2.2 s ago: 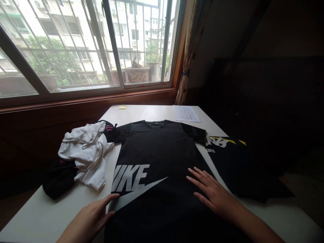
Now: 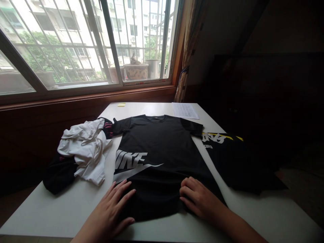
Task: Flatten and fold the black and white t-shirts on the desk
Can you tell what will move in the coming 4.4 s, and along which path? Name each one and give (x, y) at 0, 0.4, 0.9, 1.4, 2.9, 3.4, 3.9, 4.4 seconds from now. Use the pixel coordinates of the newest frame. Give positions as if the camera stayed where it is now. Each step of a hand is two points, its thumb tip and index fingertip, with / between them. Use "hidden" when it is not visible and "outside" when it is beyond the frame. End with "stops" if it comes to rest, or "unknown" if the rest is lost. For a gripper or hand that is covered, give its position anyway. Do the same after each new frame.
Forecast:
left hand: (130, 215)/(136, 191) (110, 217)/(121, 216) (126, 212)/(122, 205) (98, 200)/(102, 193) (110, 226)/(123, 205) (127, 192)/(130, 174) (116, 211)/(118, 188) (126, 200)/(132, 183)
right hand: (184, 198)/(183, 199) (187, 217)/(183, 216) (194, 197)/(192, 198) (201, 193)/(198, 191) (190, 206)/(183, 204) (194, 206)/(186, 184) (201, 207)/(191, 184) (183, 197)/(175, 176)

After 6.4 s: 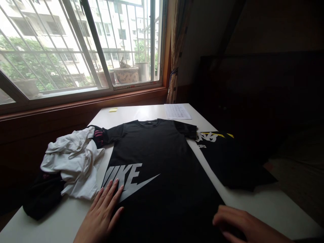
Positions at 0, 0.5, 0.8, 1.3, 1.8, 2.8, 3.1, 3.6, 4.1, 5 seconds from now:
left hand: (120, 206)/(124, 187) (127, 202)/(130, 184) (125, 204)/(130, 185) (126, 204)/(130, 185) (129, 202)/(133, 182) (123, 135)/(119, 131) stops
right hand: (224, 233)/(216, 230) (186, 218)/(178, 193) (194, 219)/(185, 192) (171, 150)/(173, 137) (168, 137)/(171, 131) (172, 134)/(175, 128) (183, 129)/(185, 128) (191, 124)/(196, 124) (192, 122)/(193, 120) (175, 136)/(171, 126)

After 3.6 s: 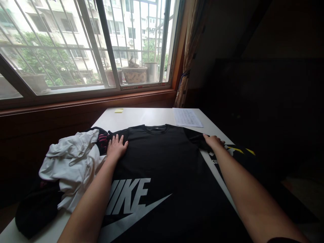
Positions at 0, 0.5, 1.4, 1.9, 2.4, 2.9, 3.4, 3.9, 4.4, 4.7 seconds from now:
right hand: (203, 133)/(209, 134) (205, 131)/(206, 129) (185, 147)/(182, 135) (195, 147)/(192, 145) (195, 154)/(193, 152) (176, 143)/(178, 135) (173, 144)/(174, 137) (176, 133)/(179, 128) (172, 136)/(176, 131) (176, 137)/(180, 131)

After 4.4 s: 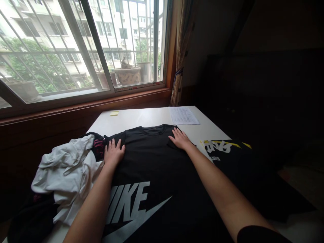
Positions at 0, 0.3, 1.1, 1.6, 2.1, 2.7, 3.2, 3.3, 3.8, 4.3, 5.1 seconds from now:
left hand: (124, 146)/(119, 140) (128, 147)/(123, 140) (117, 139)/(111, 134) (116, 139)/(107, 130) (112, 137)/(106, 129) (129, 133)/(132, 123) (136, 150)/(139, 141) (135, 152)/(135, 142) (132, 155)/(136, 146) (124, 151)/(127, 148) (138, 141)/(136, 136)

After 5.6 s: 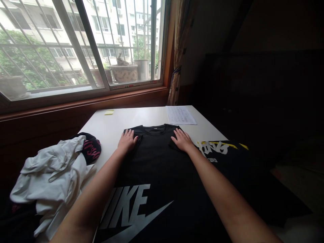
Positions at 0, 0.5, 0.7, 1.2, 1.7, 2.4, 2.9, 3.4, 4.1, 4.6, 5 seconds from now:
left hand: (137, 137)/(133, 131) (133, 138)/(128, 132) (129, 139)/(124, 133) unknown
right hand: (172, 137)/(174, 131) (167, 137)/(170, 130) (163, 136)/(167, 130) (162, 135)/(166, 128) (160, 138)/(164, 132) (168, 144)/(170, 136) unknown

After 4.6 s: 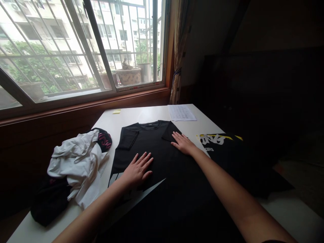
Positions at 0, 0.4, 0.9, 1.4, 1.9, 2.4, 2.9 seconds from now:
left hand: (152, 173)/(155, 159) (145, 201)/(150, 182) (115, 221)/(118, 198) (102, 236)/(101, 211) (115, 232)/(121, 213) (175, 230)/(179, 203) (173, 208)/(181, 201)
right hand: (171, 143)/(171, 134) (171, 143)/(171, 134) (173, 142)/(171, 133) (203, 175)/(196, 165) (228, 205)/(221, 184) (191, 185)/(188, 186) (183, 181)/(177, 184)

